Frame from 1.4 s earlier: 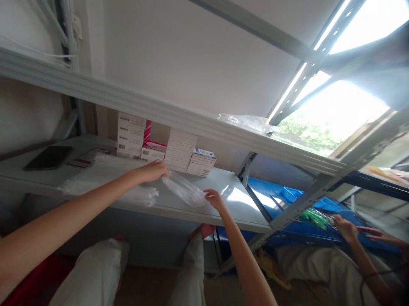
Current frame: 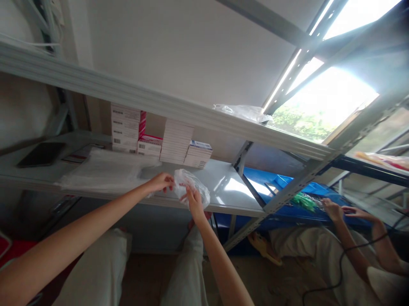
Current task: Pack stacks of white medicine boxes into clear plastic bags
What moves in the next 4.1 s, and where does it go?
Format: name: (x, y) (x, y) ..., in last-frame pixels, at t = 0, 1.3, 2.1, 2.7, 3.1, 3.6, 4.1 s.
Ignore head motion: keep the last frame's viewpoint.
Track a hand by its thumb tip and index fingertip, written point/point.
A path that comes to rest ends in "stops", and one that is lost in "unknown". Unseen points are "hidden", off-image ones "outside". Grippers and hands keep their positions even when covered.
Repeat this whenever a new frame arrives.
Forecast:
clear plastic bag: (190, 186) (187, 188) (184, 183) (179, 191) (180, 187) (179, 184) (179, 183)
left hand: (178, 184)/(173, 185) (167, 172)/(161, 171) (158, 169)/(160, 165) (163, 157)/(161, 158) (167, 164)/(164, 164) (165, 168)/(164, 167) (161, 162)/(164, 159)
right hand: (187, 186)/(181, 182) (207, 180)/(204, 174) (222, 193)/(219, 194) (227, 188)/(228, 186) (222, 177)/(221, 180) (218, 175)/(219, 172) (185, 207)/(192, 191)

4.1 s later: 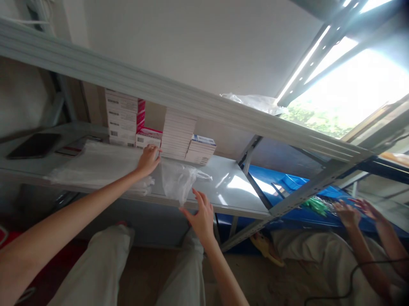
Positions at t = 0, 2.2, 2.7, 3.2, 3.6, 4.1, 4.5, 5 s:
clear plastic bag: (178, 181) (179, 178) (180, 180) (179, 185) (182, 184) (187, 181) (191, 180) (191, 182)
right hand: (183, 207)/(192, 190) (193, 196)/(193, 190) (214, 191)/(209, 192) (211, 200)/(209, 197) (198, 210)/(190, 200) (221, 203)/(209, 192) (209, 181)/(205, 170) (208, 186)/(212, 179)

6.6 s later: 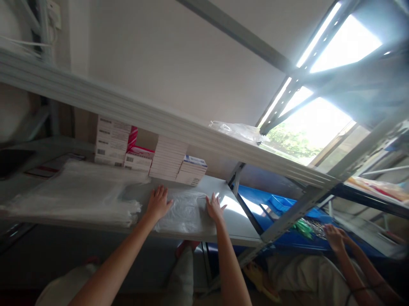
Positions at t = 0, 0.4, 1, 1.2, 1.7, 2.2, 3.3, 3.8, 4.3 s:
clear plastic bag: (183, 212) (181, 207) (181, 207) (181, 207) (181, 208) (164, 196) (80, 194) (75, 194) (86, 194)
left hand: (172, 200)/(168, 189) (170, 199)/(175, 190) (176, 216)/(175, 202) (179, 226)/(181, 205) (165, 224)/(168, 224) (134, 180)/(145, 177) (12, 214)/(38, 203) outside/(16, 204) (86, 180)/(84, 169)
right hand: (208, 196)/(213, 191) (178, 212)/(178, 199) (218, 229)/(217, 218) (218, 229)/(220, 215) (200, 236)/(196, 227) (179, 211)/(175, 205) (81, 183)/(81, 171) (71, 178)/(74, 167) (82, 181)/(78, 171)

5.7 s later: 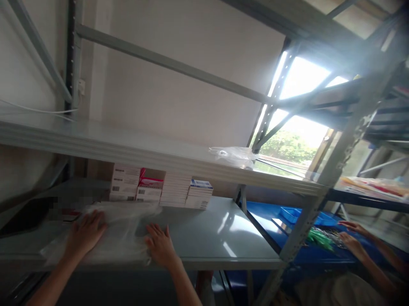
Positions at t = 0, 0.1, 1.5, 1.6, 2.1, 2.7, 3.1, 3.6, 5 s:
clear plastic bag: (112, 233) (112, 233) (112, 233) (112, 233) (112, 233) (112, 233) (112, 233) (104, 241) (146, 234)
right hand: (147, 238)/(146, 226) (154, 233)/(153, 222) (197, 227)/(194, 220) (197, 227)/(194, 220) (197, 227)/(194, 220) (196, 227)/(194, 220) (196, 227)/(194, 221) (197, 229)/(194, 223) (180, 209)/(172, 214)

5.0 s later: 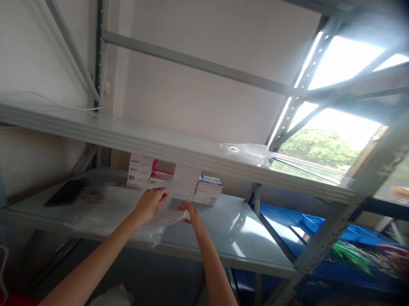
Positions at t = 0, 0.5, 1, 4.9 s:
clear plastic bag: (152, 218) (179, 223) (196, 217) hidden
left hand: (167, 197)/(167, 200) (185, 201)/(183, 203) (189, 200)/(188, 202) unknown
right hand: (186, 200)/(178, 204) (198, 206)/(195, 214) (204, 206)/(204, 210) unknown

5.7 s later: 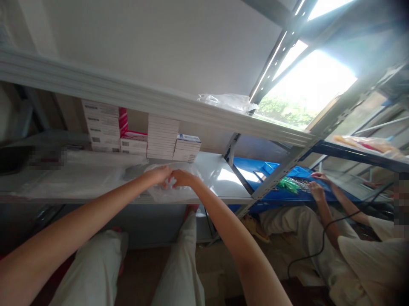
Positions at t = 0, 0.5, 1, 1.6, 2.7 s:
left hand: (165, 186)/(170, 179) (154, 201)/(167, 179) (164, 186)/(169, 174) (158, 191)/(166, 173) (159, 191)/(165, 171)
right hand: (174, 187)/(168, 184) (182, 195)/(176, 179) (178, 191)/(168, 175) (187, 197)/(174, 176) (193, 196)/(179, 175)

